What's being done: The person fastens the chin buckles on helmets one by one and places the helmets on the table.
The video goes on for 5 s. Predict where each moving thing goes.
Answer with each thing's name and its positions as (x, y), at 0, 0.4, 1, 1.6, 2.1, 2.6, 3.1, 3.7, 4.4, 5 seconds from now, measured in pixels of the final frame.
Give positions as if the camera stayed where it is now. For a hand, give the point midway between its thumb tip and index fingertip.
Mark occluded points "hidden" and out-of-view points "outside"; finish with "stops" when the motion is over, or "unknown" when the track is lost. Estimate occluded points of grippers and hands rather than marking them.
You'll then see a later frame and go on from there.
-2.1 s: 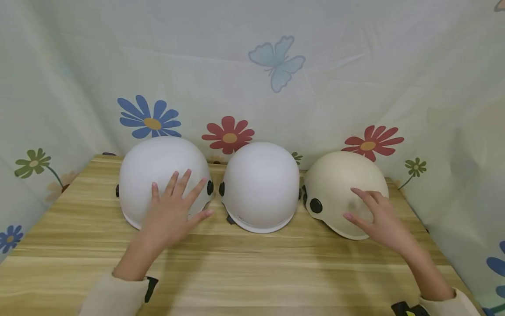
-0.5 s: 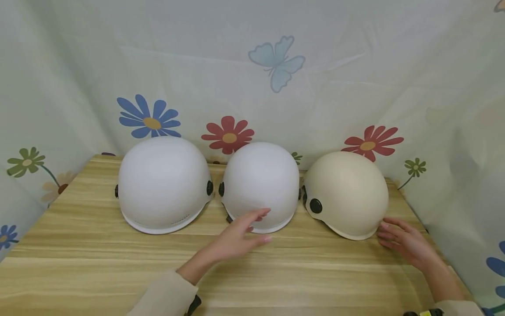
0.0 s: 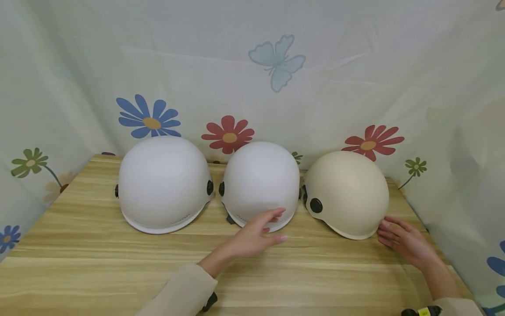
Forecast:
left hand: (280, 220) (288, 220) (302, 217) (308, 215) (311, 214) (314, 213) (319, 215) (321, 218) (319, 205) (325, 215)
right hand: (376, 219) (375, 218) (376, 218) (376, 220) (374, 221) (376, 221) (381, 222) (386, 221) (383, 219) (389, 217)

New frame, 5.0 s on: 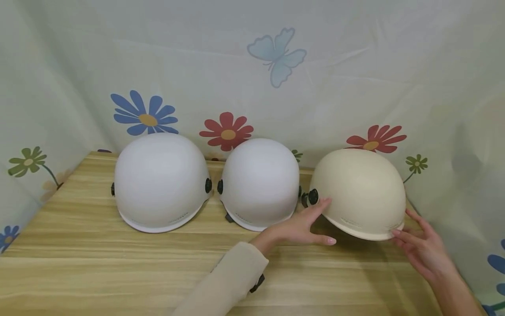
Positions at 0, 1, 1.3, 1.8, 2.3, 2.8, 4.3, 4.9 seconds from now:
beige helmet with chin strap: (357, 193) (358, 191) (358, 192) (357, 195) (353, 198) (353, 199) (347, 201) (353, 205)
left hand: (326, 216) (322, 204) unknown
right hand: (390, 217) (393, 205) (395, 202) (393, 198) (383, 204) (382, 212) (354, 231) (339, 240)

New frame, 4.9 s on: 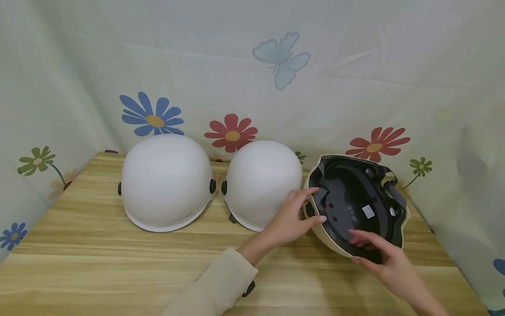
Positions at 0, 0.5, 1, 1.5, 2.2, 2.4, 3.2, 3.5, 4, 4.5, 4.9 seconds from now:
beige helmet with chin strap: (357, 207) (358, 210) (357, 212) (358, 213) stops
left hand: (315, 202) (310, 204) (307, 205) stops
right hand: (343, 242) (336, 247) (357, 234) (404, 197) (395, 191) (394, 194) (400, 201) (403, 208) (408, 230) (412, 237) (423, 228)

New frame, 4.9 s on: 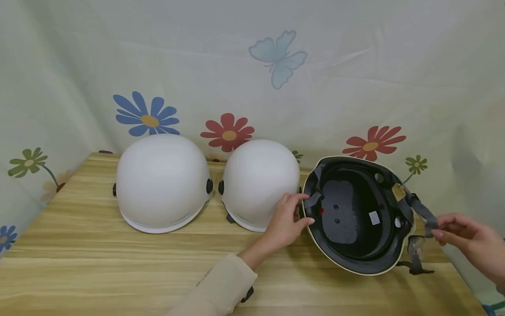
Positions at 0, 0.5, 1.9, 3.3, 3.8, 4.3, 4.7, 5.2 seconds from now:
right hand: (420, 226) (394, 214) (391, 216) (396, 229) (376, 229) (370, 232) stops

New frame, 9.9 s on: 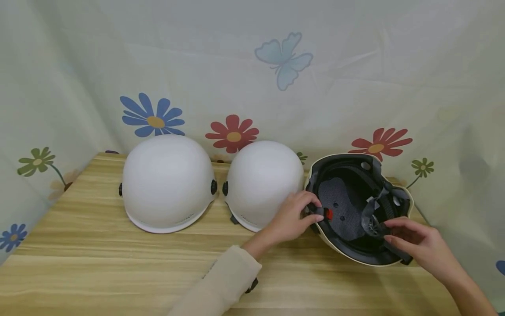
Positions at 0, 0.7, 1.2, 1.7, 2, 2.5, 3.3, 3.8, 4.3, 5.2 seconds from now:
left hand: (315, 211) (323, 202) (322, 203) (323, 209) (324, 208) (332, 207) stops
right hand: (376, 229) (383, 220) (370, 217) (362, 219) (360, 217) (357, 215) (353, 218) (354, 215) stops

